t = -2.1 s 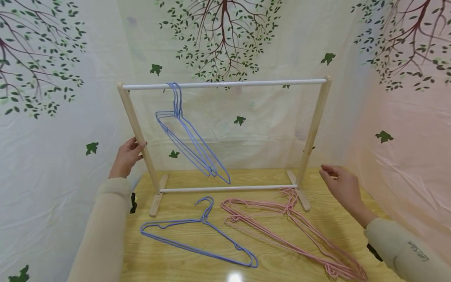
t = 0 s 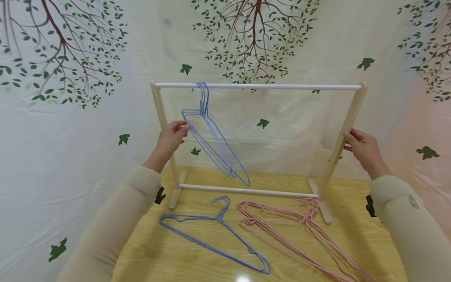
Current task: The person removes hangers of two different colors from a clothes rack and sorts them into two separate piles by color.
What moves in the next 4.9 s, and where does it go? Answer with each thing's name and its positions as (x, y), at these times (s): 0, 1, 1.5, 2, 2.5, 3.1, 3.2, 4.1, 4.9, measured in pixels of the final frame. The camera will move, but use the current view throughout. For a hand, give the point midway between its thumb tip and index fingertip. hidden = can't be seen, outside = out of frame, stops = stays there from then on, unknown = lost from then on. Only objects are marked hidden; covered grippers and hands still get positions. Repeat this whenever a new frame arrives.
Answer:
light blue wire hanger: (210, 143) (210, 143) (208, 143) (203, 144) (204, 143) (208, 135) (208, 136) (203, 158) (197, 187)
left hand: (189, 124) (208, 127) (211, 128) (210, 127) (211, 126) (213, 120) (214, 121) (213, 148) (211, 178)

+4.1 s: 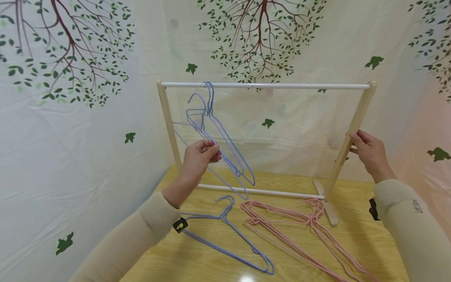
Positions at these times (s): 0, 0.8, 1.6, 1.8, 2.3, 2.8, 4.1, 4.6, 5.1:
light blue wire hanger: (210, 157) (204, 185) (202, 218) (203, 224) (208, 224) (211, 225) (214, 231) stops
left hand: (220, 147) (218, 176) (216, 209) (217, 214) (223, 212) (228, 215) (230, 208) (220, 191) (209, 165)

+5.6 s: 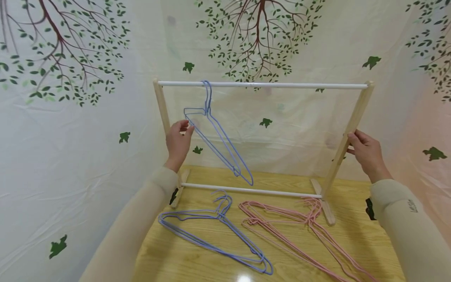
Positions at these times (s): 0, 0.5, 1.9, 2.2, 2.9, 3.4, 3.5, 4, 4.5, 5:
light blue wire hanger: (213, 141) (212, 141) (212, 143) (214, 139) (208, 149) (203, 166) (203, 170) (205, 183) (206, 199) (204, 215)
left hand: (192, 125) (193, 114) (195, 110) (195, 108) (192, 116) (188, 131) (187, 136) (190, 144) (188, 159) (181, 182)

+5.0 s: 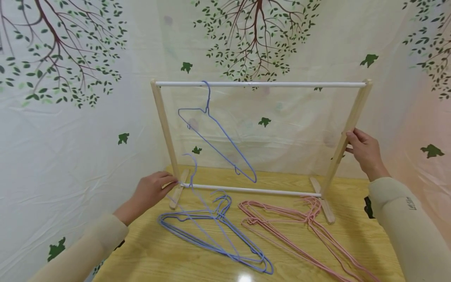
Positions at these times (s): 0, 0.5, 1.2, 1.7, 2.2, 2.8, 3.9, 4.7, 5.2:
light blue wire hanger: (203, 215) (209, 223) (212, 227) stops
blue hanger with small hooks: (216, 142) (216, 142) (216, 142) (216, 142) (216, 142) (216, 142) (216, 142) (213, 132) (225, 141)
left hand: (180, 182) (186, 200) (193, 205) (193, 201) (181, 172) (163, 128) (168, 124) stops
right hand: (345, 130) (345, 130) (347, 129) (347, 129) (347, 130) (349, 130) (241, 129) (231, 128) (249, 139)

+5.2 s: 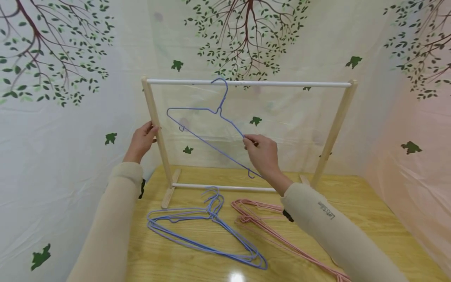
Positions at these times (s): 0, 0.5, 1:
blue hanger with small hooks: (220, 141) (222, 191) (207, 222)
right hand: (244, 138) (250, 191) (238, 225)

